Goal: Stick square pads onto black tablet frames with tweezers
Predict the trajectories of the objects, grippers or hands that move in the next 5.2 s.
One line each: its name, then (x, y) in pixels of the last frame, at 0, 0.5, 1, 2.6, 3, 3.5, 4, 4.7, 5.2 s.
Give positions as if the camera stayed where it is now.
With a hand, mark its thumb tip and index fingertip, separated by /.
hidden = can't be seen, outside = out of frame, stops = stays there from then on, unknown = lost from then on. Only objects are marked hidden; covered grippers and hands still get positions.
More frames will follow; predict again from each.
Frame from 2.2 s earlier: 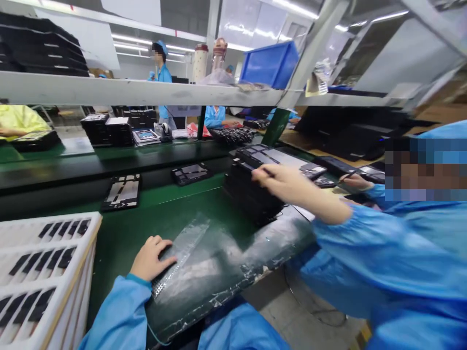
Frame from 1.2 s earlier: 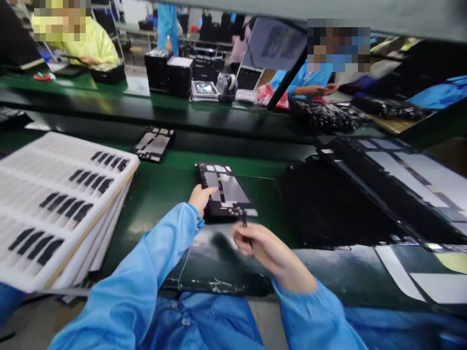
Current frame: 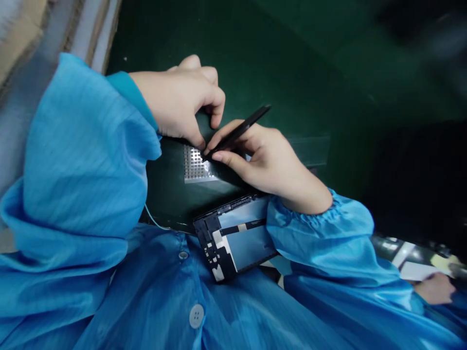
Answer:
black tweezers: (237, 132) (283, 230) (289, 226) (292, 232) (243, 137) (361, 180) (342, 203) (243, 146) (358, 197)
clear sheet of square pads: (252, 158) (252, 157) (250, 158) (250, 159) (253, 156) (250, 158) (246, 152) (255, 153) (245, 151)
left hand: (199, 145)/(207, 127) (215, 144)/(206, 121) (202, 152)/(211, 122) (232, 163)/(214, 118) (238, 163)/(213, 118) (242, 164)/(210, 116) (212, 152)/(207, 110) (239, 159)/(214, 117) (215, 151)/(208, 111)
right hand: (207, 156)/(209, 146) (249, 227)/(261, 221) (235, 213)/(241, 203) (245, 218)/(252, 207) (204, 165)/(211, 153) (309, 173)/(308, 174) (292, 195)/(300, 190) (201, 176)/(208, 161) (314, 188)/(319, 185)

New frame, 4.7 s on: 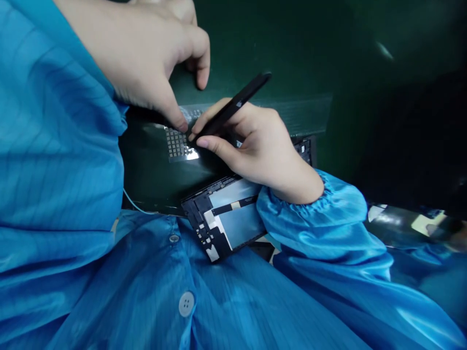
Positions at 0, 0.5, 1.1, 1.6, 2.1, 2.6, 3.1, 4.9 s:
black tweezers: (231, 108) (362, 160) (305, 123) (229, 118) (386, 221) (366, 231) (320, 254) hidden
clear sheet of square pads: (247, 124) (235, 124) (232, 126) (246, 122) (223, 118) (223, 118) (223, 118) (236, 96)
black tablet frame: (241, 206) (241, 206) (241, 206) (241, 206) (267, 199) (270, 199) (252, 202) hidden
left hand: (227, 128)/(197, 81) (199, 121)/(190, 75) (205, 57)/(183, 70) (217, 87)/(189, 72) (251, 225)/(216, 163) (233, 218)/(201, 179) (217, 205)/(225, 166) (181, 162)/(193, 140)
right hand: (183, 152)/(191, 133) (312, 156)/(317, 152) (249, 147)/(246, 137) (189, 146)/(192, 140) (354, 213)/(350, 209) (323, 217)/(330, 217) (302, 238)/(288, 248) outside

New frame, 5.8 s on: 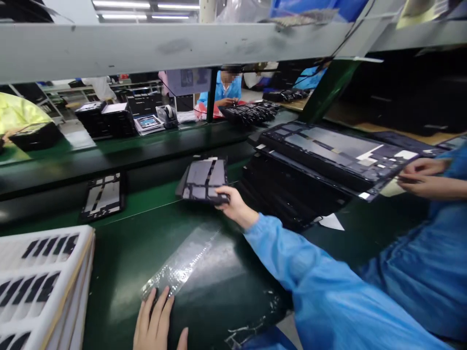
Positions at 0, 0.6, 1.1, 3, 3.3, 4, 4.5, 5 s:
black tweezers: hidden hidden hidden (265, 267) (200, 254) (154, 268) (174, 270) (213, 304)
clear sheet of square pads: (174, 279) (175, 292) (175, 292) (175, 292) (175, 292) (174, 281) (178, 277) (184, 272)
black tablet frame: (204, 180) (267, 251) hidden (230, 317) (224, 324) stops
right hand: (213, 180)/(210, 183) (325, 328)/(312, 307) unknown

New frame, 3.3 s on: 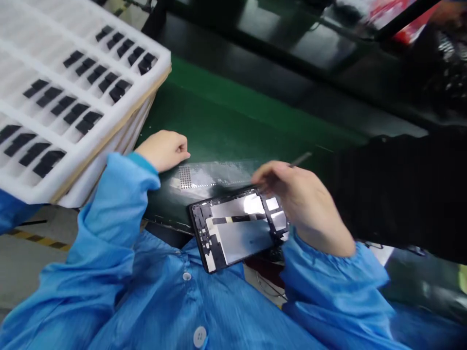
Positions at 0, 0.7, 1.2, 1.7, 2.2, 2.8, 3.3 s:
black tweezers: (290, 165) (208, 148) (240, 160) (249, 210) (212, 151) (211, 151) (258, 206)
left hand: (186, 158)/(182, 161) (188, 166)/(186, 159) (191, 166)/(191, 158) (191, 169)/(192, 157) (191, 167)/(193, 157) stops
right hand: (269, 162)/(252, 183) (192, 162)/(194, 159) (222, 171)/(222, 166) (230, 211)/(233, 203) (194, 162)/(200, 160) (190, 166)/(197, 162) (241, 206)/(245, 201)

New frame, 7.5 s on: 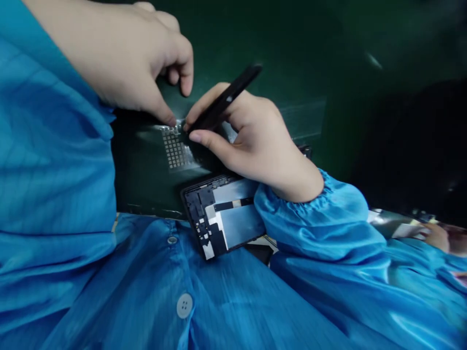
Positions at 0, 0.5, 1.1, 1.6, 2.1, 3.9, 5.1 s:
black tweezers: (225, 100) (239, 89) (357, 239) (350, 248) (412, 271) hidden (211, 92)
clear sheet of square pads: (241, 134) (242, 135) (211, 120) (211, 120) (211, 120) (211, 120) (246, 114)
black tablet frame: (235, 209) (235, 209) (273, 202) (275, 202) outside hidden hidden
left hand: (226, 116)/(177, 91) (173, 27)/(170, 70) (230, 223)/(214, 159) (236, 223)/(218, 159) (258, 269)/(277, 204) unknown
right hand: (187, 137)/(187, 129) (194, 130)/(203, 116) (328, 227)/(327, 226) (317, 230)/(329, 227) (367, 230)/(357, 207) unknown

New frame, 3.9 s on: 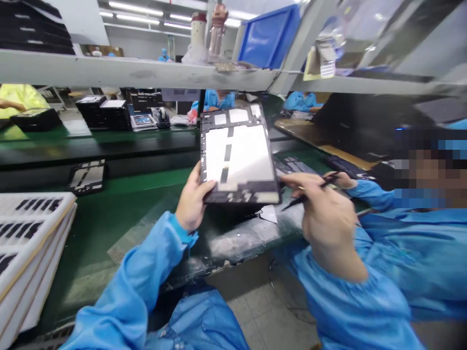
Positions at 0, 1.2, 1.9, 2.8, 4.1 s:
black tweezers: hidden (127, 233) (164, 253) (127, 232) (164, 250)
clear sheet of square pads: (133, 238) (136, 232) (134, 233) (134, 235) (146, 230)
black tablet frame: (238, 156) (166, 269) stops
left hand: (216, 173)/(209, 164) (125, 252)/(126, 244) (128, 236)/(131, 239) (127, 244)/(128, 244) (129, 240)/(129, 240)

